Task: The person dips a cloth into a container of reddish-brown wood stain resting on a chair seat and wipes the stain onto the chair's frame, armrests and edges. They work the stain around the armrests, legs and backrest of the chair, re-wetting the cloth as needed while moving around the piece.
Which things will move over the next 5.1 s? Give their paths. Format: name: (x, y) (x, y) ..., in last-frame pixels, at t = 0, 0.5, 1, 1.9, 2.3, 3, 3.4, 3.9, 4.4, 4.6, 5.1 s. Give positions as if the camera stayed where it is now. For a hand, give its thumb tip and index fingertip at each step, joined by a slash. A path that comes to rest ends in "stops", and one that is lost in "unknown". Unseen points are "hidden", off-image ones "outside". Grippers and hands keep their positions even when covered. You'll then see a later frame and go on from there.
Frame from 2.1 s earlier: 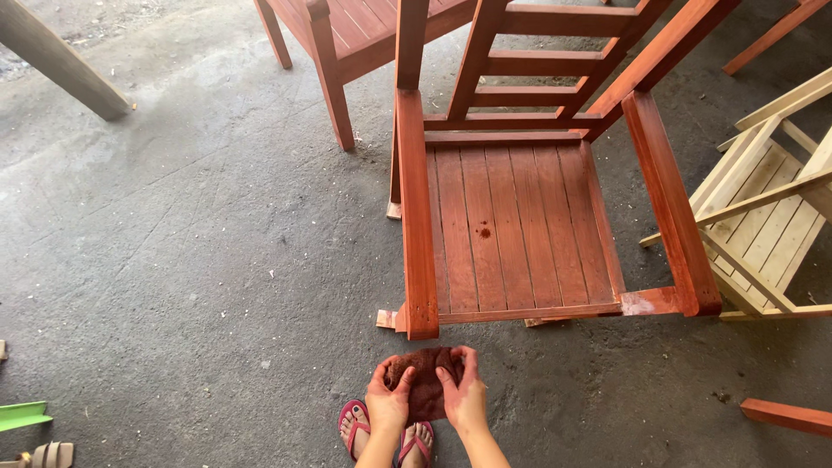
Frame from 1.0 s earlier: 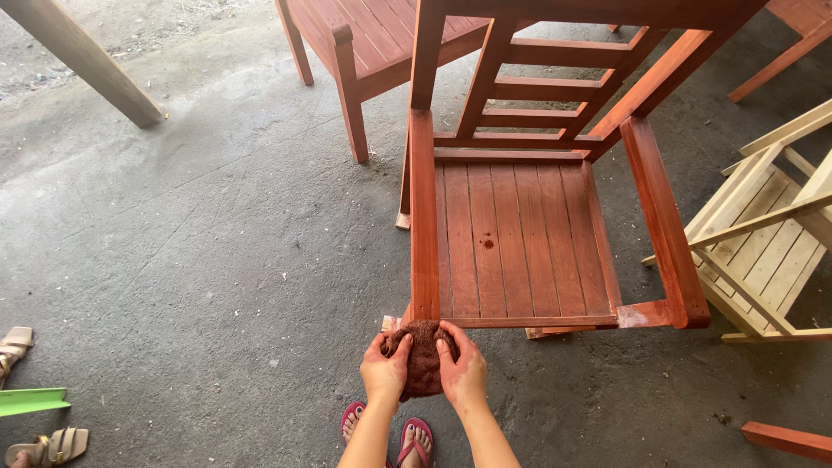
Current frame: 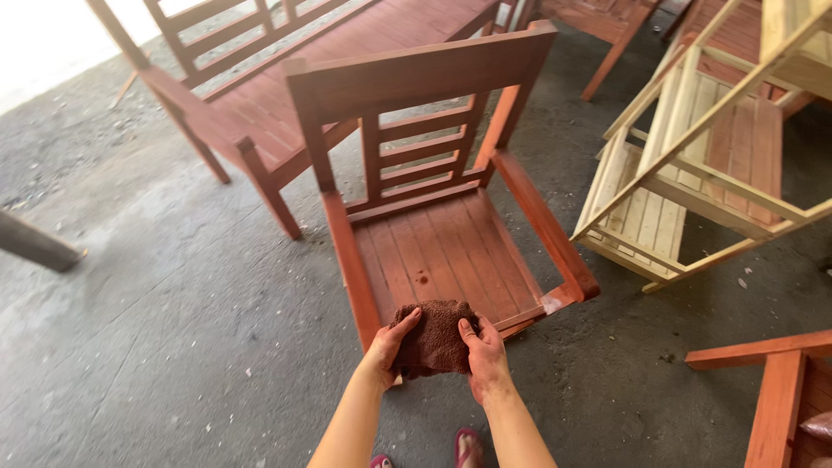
stain-soaked brown cloth: (433, 338) (553, 294) (572, 257) (501, 172) (497, 174) (532, 232) (559, 273) (577, 297) (551, 328) (502, 321) (427, 324)
left hand: (418, 309)/(427, 326) (545, 268)/(540, 271) (554, 236)/(542, 245) (492, 160)/(478, 165) (488, 158)/(470, 171) (525, 220)/(500, 228) (552, 261)/(531, 265) (571, 281)/(547, 284) (544, 297)/(515, 297) (494, 296)/(484, 293) (437, 330)/(421, 310)
right hand: (465, 319)/(457, 310) (576, 279)/(576, 271) (588, 236)/(584, 231) (506, 170)/(505, 157) (504, 166)/(500, 154) (539, 229)/(534, 215) (567, 271)/(562, 253) (586, 298)/(581, 278) (555, 322)/(543, 304) (507, 309)/(494, 291) (456, 280)/(410, 295)

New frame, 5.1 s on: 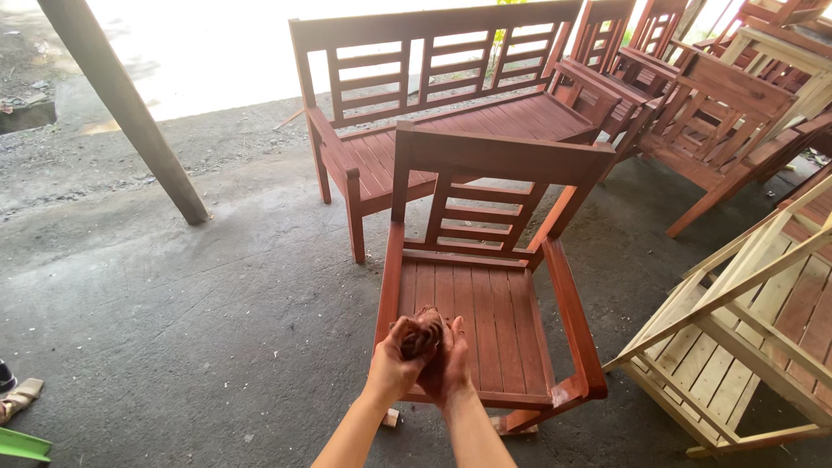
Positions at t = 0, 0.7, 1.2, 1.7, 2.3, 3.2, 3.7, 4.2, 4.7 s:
stain-soaked brown cloth: (424, 343) (378, 264) (383, 231) (374, 205) (390, 217) (381, 181) (374, 230) (371, 231) (367, 215)
left hand: (430, 351)/(422, 329) (371, 244)/(375, 238) (382, 215)/(380, 209) (376, 207)/(377, 194) (363, 226)/(379, 216) (383, 173)/(397, 170) (375, 169)/(386, 167) (379, 159)/(390, 170) (376, 182)/(383, 190)
right hand: (461, 318)/(420, 317) (416, 251)/(387, 242) (394, 222)/(403, 227) (390, 202)/(393, 201) (401, 217)/(395, 220) (386, 179)/(397, 184) (386, 229)/(393, 240) (379, 230)/(390, 240) (373, 215)/(385, 223)

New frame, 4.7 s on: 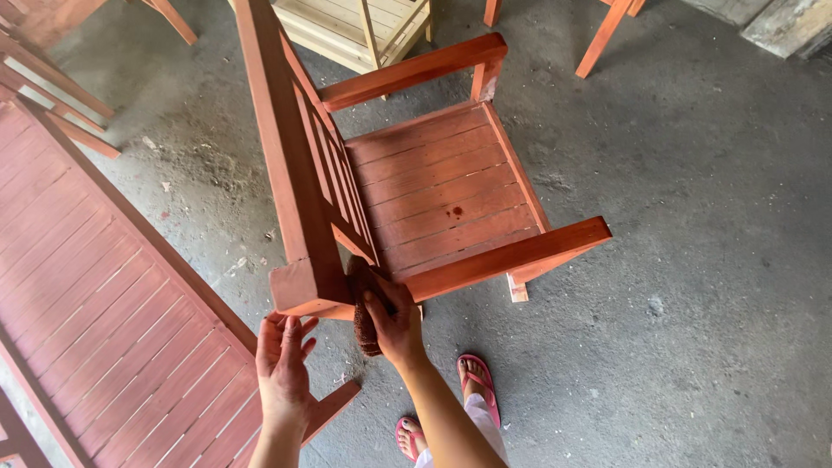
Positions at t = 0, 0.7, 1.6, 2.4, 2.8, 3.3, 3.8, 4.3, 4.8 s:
stain-soaked brown cloth: (367, 304) (385, 308) (381, 309) (289, 216) (281, 239) (336, 237) (288, 169) (260, 30) outside
left hand: (291, 321)/(295, 309) (300, 332)/(313, 323) (324, 339)/(323, 319) (245, 246)/(248, 229) (241, 242)/(239, 224) (239, 252)/(240, 234) (252, 225)/(256, 212) (250, 93)/(256, 96) (236, 57)/(237, 61)
right hand: (366, 292)/(370, 270) (376, 278)/(380, 264) (378, 281)/(379, 276) (287, 225)/(287, 179) (291, 277)/(276, 233) (338, 256)/(340, 217) (278, 197)/(283, 160) (241, 34)/(248, 8) outside

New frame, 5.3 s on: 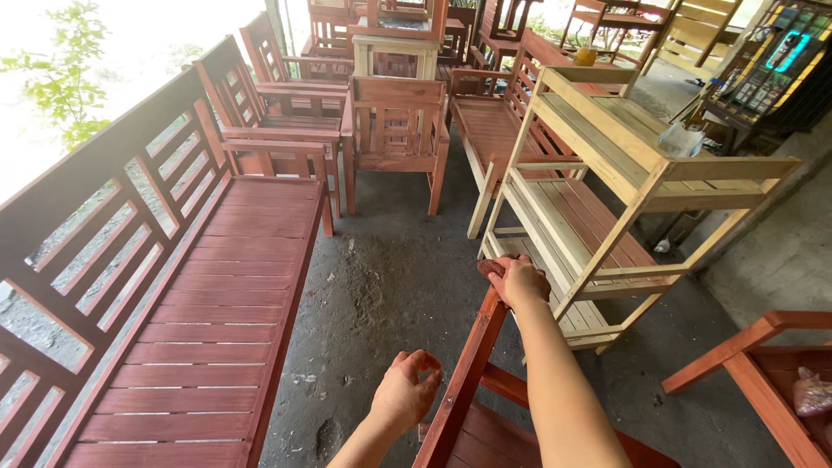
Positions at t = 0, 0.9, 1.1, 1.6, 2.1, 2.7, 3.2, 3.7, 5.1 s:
stain-soaked brown cloth: (494, 270) (459, 402) outside outside outside outside outside (490, 381) outside
left hand: (436, 374)/(433, 368) (387, 466)/(386, 441) outside/(384, 450) outside outside outside (417, 434)/(423, 415) (415, 405)/(416, 390) outside/(398, 460)
right hand: (489, 277)/(496, 262) (448, 424)/(461, 397) outside/(438, 453) outside outside outside outside/(457, 454) (490, 353)/(499, 340) outside

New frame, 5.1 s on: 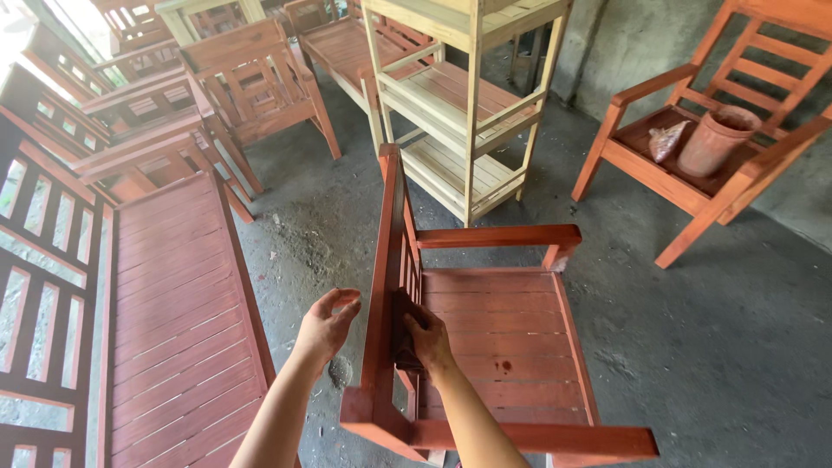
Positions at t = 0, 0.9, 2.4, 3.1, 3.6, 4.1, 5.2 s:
stain-soaked brown cloth: (404, 330) (403, 429) (406, 165) (452, 287) (525, 349) (619, 262) (482, 209)
left hand: (356, 304)/(356, 296) (331, 347)/(333, 332) (291, 303)/(283, 284) (398, 338)/(401, 300) (485, 335)/(480, 327) (572, 268)/(551, 263) (462, 210)/(458, 217)
right hand: (401, 308)/(400, 298) (402, 412)/(402, 390) (407, 149)/(411, 142) (468, 266)/(455, 254) (546, 318)/(516, 325) (628, 234)/(602, 242) (482, 189)/(466, 209)

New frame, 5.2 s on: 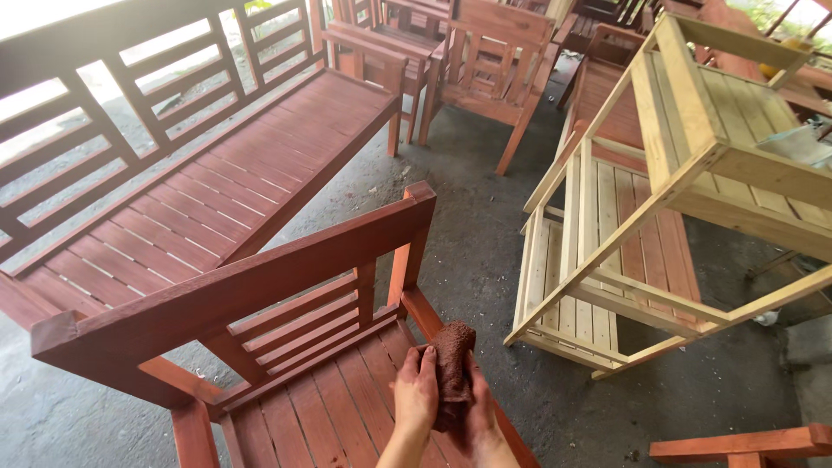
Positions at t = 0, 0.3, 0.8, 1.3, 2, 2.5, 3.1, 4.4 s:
stain-soaked brown cloth: (451, 371) (444, 337) (429, 210) (419, 255) (413, 282) (415, 303) (422, 252) (440, 333)
left hand: (430, 347)/(431, 346) (419, 338)/(401, 329) (400, 320)/(381, 307) (396, 352)/(388, 344) (386, 361)/(375, 352) (382, 360)/(373, 350) (387, 335)/(380, 326) (391, 345)/(382, 338)
right hand: (472, 355)/(439, 351) (450, 315)/(446, 305) (411, 225)/(422, 206) (408, 268)/(413, 253) (408, 299)/(409, 280) (407, 296)/(407, 287) (417, 245)/(419, 233) (431, 334)/(428, 320)

